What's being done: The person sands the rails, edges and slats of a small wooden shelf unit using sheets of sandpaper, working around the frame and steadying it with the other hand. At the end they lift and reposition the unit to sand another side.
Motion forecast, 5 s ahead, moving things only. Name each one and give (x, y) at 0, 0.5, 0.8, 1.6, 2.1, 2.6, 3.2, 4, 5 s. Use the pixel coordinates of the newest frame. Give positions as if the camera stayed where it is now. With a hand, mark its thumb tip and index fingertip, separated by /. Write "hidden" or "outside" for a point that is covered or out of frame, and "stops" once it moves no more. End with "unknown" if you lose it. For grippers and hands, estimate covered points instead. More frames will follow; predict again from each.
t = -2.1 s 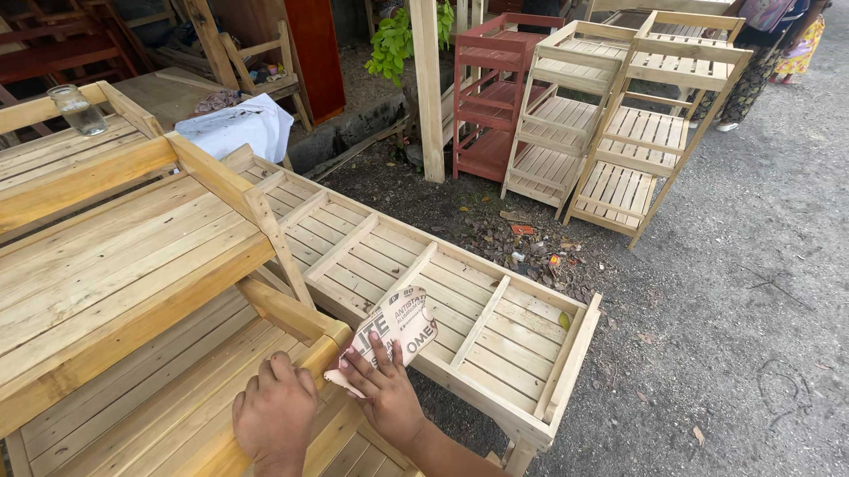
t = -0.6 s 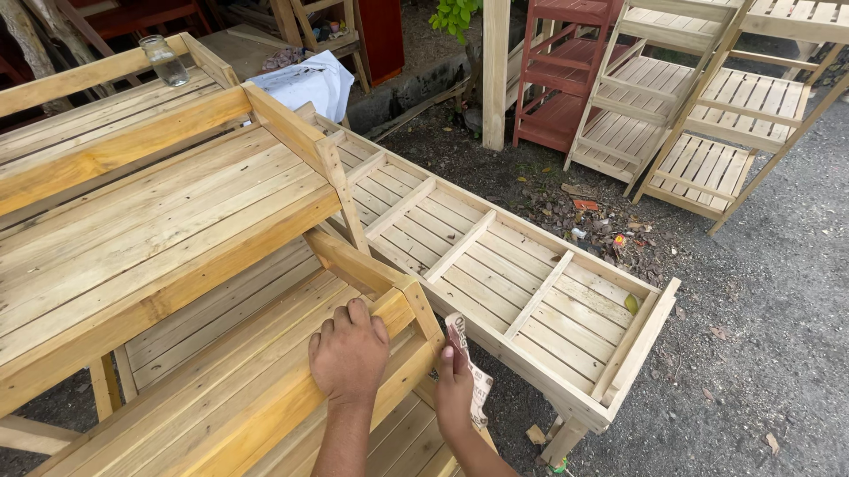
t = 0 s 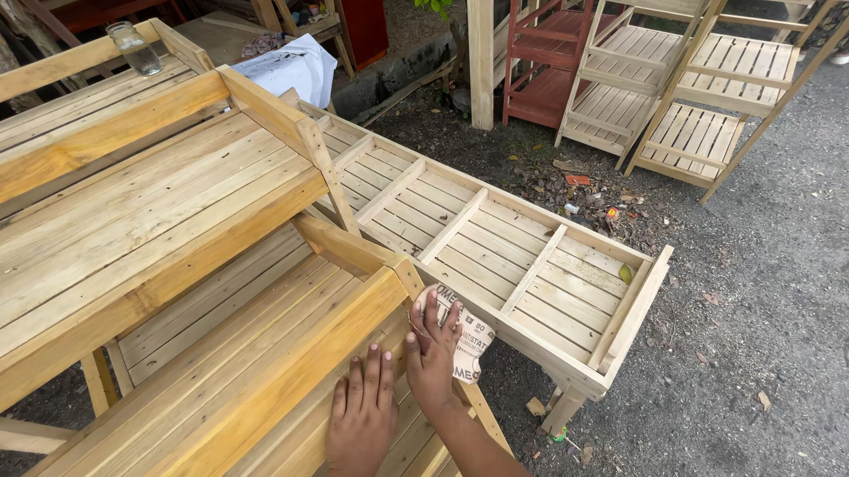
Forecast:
sandpaper sheet with printed backing: (454, 333) (492, 395) (480, 360) (493, 397) (456, 393) outside outside outside (451, 463)
left hand: (391, 394)/(385, 352) (398, 389)/(386, 355) (398, 388)/(387, 355) (383, 386)/(374, 357) (392, 372)/(379, 345) outside outside outside (493, 441)/(488, 416)
right hand: (410, 331)/(411, 303) (464, 392)/(464, 364) (447, 373)/(441, 345) (469, 382)/(475, 359) (444, 392)/(434, 378) (433, 473)/(416, 476) outside outside/(450, 415) (480, 402)/(481, 379)

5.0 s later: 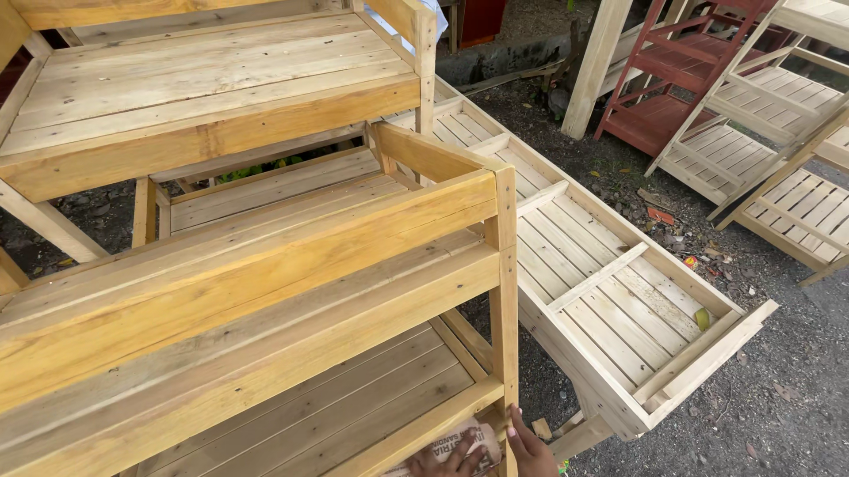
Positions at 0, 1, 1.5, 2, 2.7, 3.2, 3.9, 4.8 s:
sandpaper sheet with printed backing: (444, 453) outside outside outside outside outside outside outside
left hand: (499, 449)/(500, 421) outside/(398, 438) outside/(345, 466) outside outside (5, 442)/outside (14, 465)/(5, 449) (11, 474)/outside
right hand: (498, 402)/(505, 379) (459, 411)/(506, 370) (391, 441)/(429, 388) (253, 337)/(254, 288) (186, 348)/(177, 274) (195, 350)/(199, 267) (167, 455)/(151, 362) (162, 467)/(139, 375)

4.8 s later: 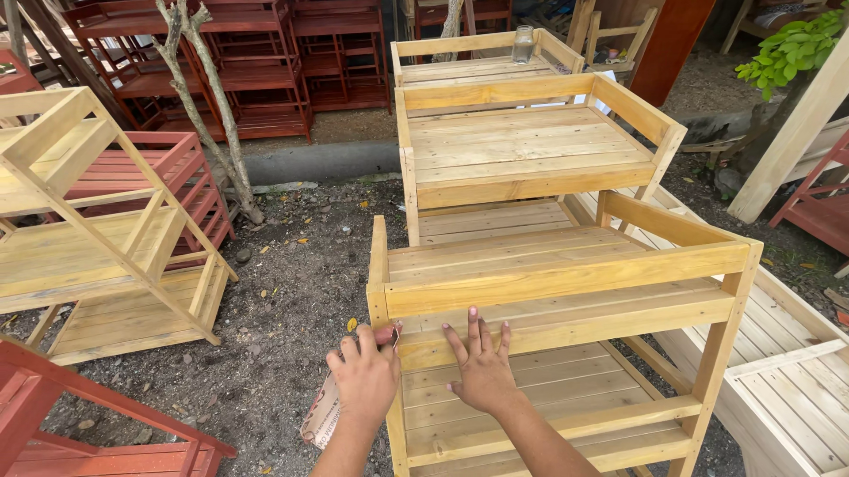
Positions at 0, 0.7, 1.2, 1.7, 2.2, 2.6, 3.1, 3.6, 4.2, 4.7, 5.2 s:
sandpaper sheet with printed backing: (342, 387) (494, 383) (384, 394) (546, 350) (298, 335) (447, 292) (405, 297) (659, 251) (676, 248) (658, 254) (664, 253)
left hand: (392, 359)/(381, 358) (537, 348)/(526, 337) (384, 367)/(368, 369) (576, 367)/(598, 336) (366, 348)/(366, 317) (504, 305)/(505, 268) (456, 304)/(461, 273) (703, 272)/(717, 245) (703, 279)/(730, 257) (680, 291)/(709, 262) (702, 291)/(729, 263)
right hand: (449, 388)/(448, 325) (566, 364)/(580, 321) (591, 363)/(602, 311) (624, 362)/(626, 321) (575, 292)/(588, 264) (652, 290)/(698, 247) (660, 293)/(699, 262) (674, 289)/(680, 267) (669, 295)/(670, 294) (675, 303)/(679, 294) (689, 303)/(685, 291)

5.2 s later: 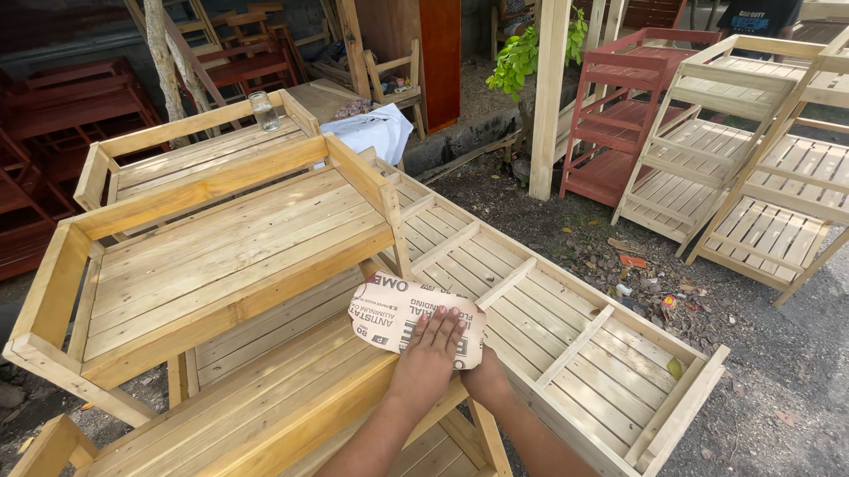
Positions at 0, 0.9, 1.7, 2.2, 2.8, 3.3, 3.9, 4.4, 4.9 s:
sandpaper sheet with printed backing: (415, 319) (399, 327) (370, 347) (406, 324) (401, 315) (403, 329) (411, 315) (409, 325) (407, 331)
left hand: (459, 346)/(472, 308) (442, 355)/(461, 317) (403, 383)/(424, 340) (449, 345)/(453, 308) (449, 328)/(445, 313) (456, 327)/(450, 304) (453, 331)/(454, 316) (456, 328)/(455, 304) (448, 347)/(451, 317)
right hand: (460, 356)/(454, 344) (463, 360)/(462, 334) (451, 357)/(459, 333) (451, 356)/(452, 352) (447, 359)/(456, 339) (454, 358)/(465, 334) (455, 357)/(466, 335) (455, 364)/(466, 348) (459, 363)/(468, 354)

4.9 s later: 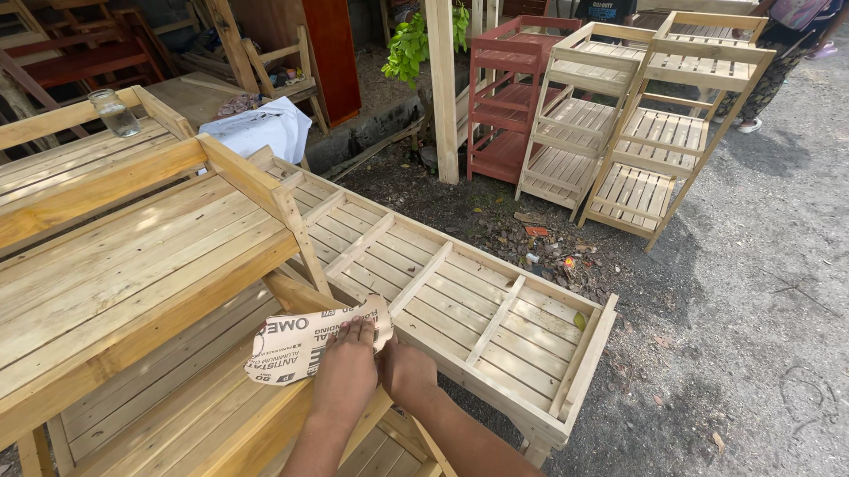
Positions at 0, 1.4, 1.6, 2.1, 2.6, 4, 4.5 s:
sandpaper sheet with printed backing: (318, 342) (273, 381) (273, 382) (272, 381) (272, 378) (271, 375) (385, 427)
left hand: (365, 349)/(365, 318) (322, 396)/(322, 351) (322, 400)/(322, 351) (329, 400)/(322, 348) (328, 399)/(334, 342) (352, 389)/(347, 336) (388, 396)/(368, 392)
right hand: (380, 363)/(389, 352) (377, 356)/(359, 316) (376, 356)/(361, 318) (377, 352)/(365, 321) (376, 366)/(366, 321) (384, 359)/(384, 347) (398, 361)/(391, 347)

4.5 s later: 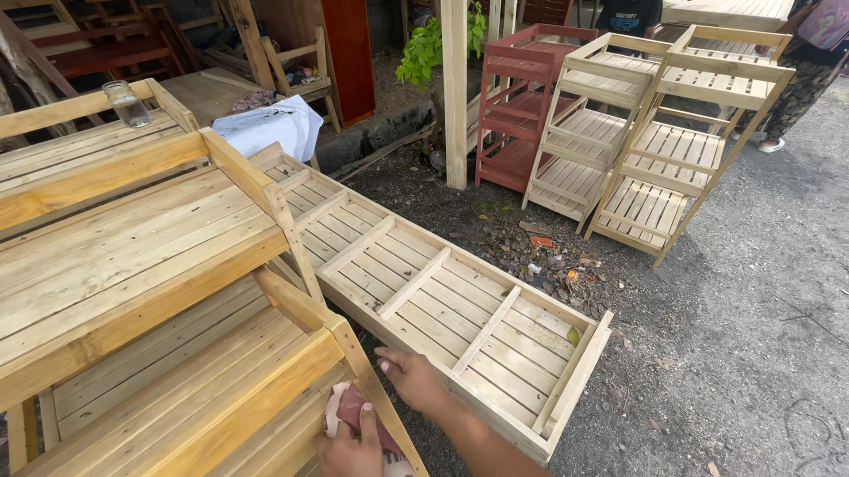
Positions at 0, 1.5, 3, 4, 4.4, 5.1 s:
sandpaper sheet with printed backing: (363, 429) (385, 420) (277, 407) (253, 407) (269, 395) (290, 391)
left hand: (369, 398)/(351, 392) (367, 374)/(360, 395) (349, 368)/(344, 336) (335, 372)/(335, 341) (350, 368)/(349, 339) (360, 379)/(361, 347)
right hand: (382, 363)/(377, 349) (379, 337)/(370, 338) (385, 339)/(364, 352) (386, 346)/(369, 349) (400, 351)/(372, 358) (412, 354)/(384, 366)

